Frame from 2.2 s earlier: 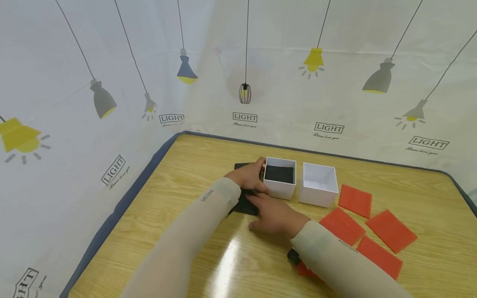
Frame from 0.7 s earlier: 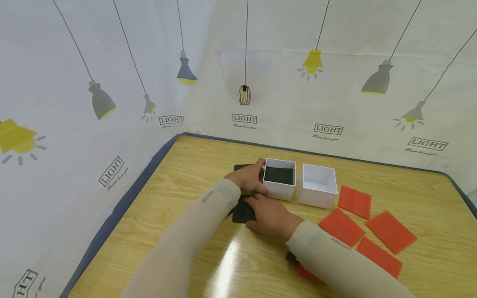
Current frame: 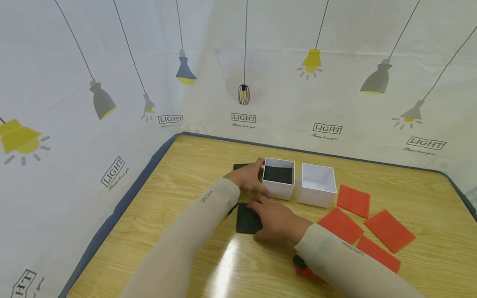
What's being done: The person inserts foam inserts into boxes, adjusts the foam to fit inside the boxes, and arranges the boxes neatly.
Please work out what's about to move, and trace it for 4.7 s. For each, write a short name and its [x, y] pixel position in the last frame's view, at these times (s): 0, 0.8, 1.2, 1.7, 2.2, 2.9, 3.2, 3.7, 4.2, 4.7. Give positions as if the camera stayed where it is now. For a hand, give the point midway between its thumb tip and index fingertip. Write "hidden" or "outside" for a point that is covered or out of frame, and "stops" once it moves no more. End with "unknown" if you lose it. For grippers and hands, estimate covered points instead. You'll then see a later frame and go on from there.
black foam square: [249, 219] [253, 220] [256, 219] [260, 218] [265, 216] [269, 211] [272, 205] [274, 196] [277, 185] [274, 179]
right hand: [251, 218] [255, 215] [256, 216] [260, 214] [265, 212] [268, 206] [270, 201] [274, 194] [276, 184] [275, 178]

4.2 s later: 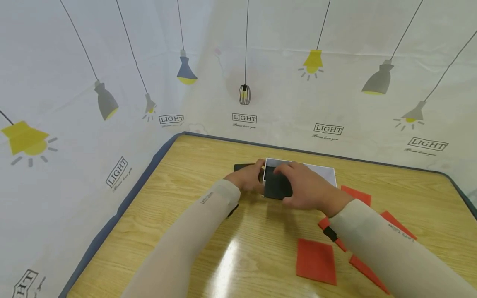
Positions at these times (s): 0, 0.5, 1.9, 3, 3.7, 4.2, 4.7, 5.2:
black foam square: [277, 185] [275, 179] [274, 175] stops
right hand: [277, 184] [276, 178] [275, 170] [272, 179] [273, 177] [274, 179] [271, 180] [270, 181]

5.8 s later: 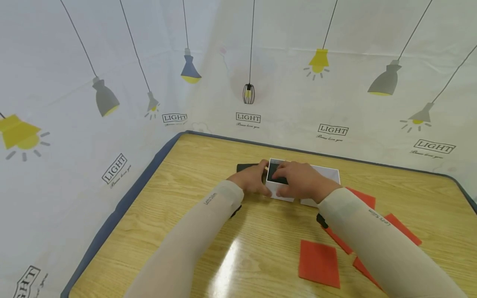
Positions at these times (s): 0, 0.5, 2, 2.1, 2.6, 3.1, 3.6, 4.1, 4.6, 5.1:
right hand: [274, 184] [277, 184] [279, 187] [279, 188] [278, 186] [279, 187] [272, 188] [253, 209] [248, 210] [255, 202]

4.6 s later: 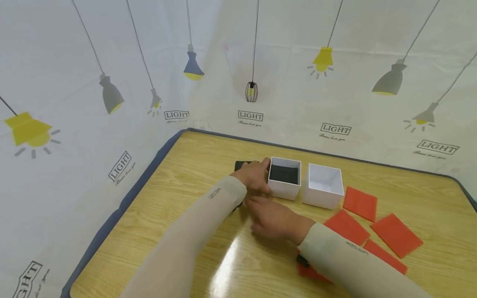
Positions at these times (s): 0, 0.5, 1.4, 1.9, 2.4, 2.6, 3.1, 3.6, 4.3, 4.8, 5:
left hand: [271, 178] [270, 173] [271, 181] [272, 179] [272, 177] [272, 178] [271, 178] [271, 178] [271, 177] [260, 166] [251, 164]
right hand: [250, 208] [257, 200] [246, 161] [245, 161] [263, 161] [273, 162] [290, 167] [293, 172] stops

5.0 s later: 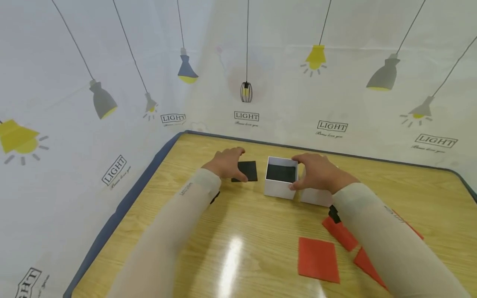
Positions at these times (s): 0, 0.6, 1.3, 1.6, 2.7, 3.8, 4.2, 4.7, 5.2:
black foam square: [247, 171] [247, 170] [247, 169] [248, 170] [261, 148] [282, 161] [283, 164] stops
left hand: [248, 164] [240, 171] [242, 171] [243, 170] [255, 153] [273, 165] [275, 168] stops

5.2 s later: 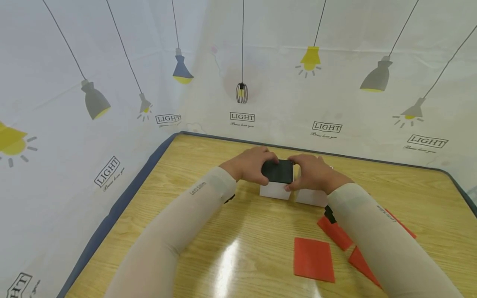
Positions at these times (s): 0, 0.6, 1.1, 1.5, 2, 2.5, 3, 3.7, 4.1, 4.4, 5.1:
left hand: [272, 171] [273, 171] [276, 171] [278, 170] [279, 168] [270, 165] [272, 169] [282, 179] [281, 180] [281, 181] [277, 182]

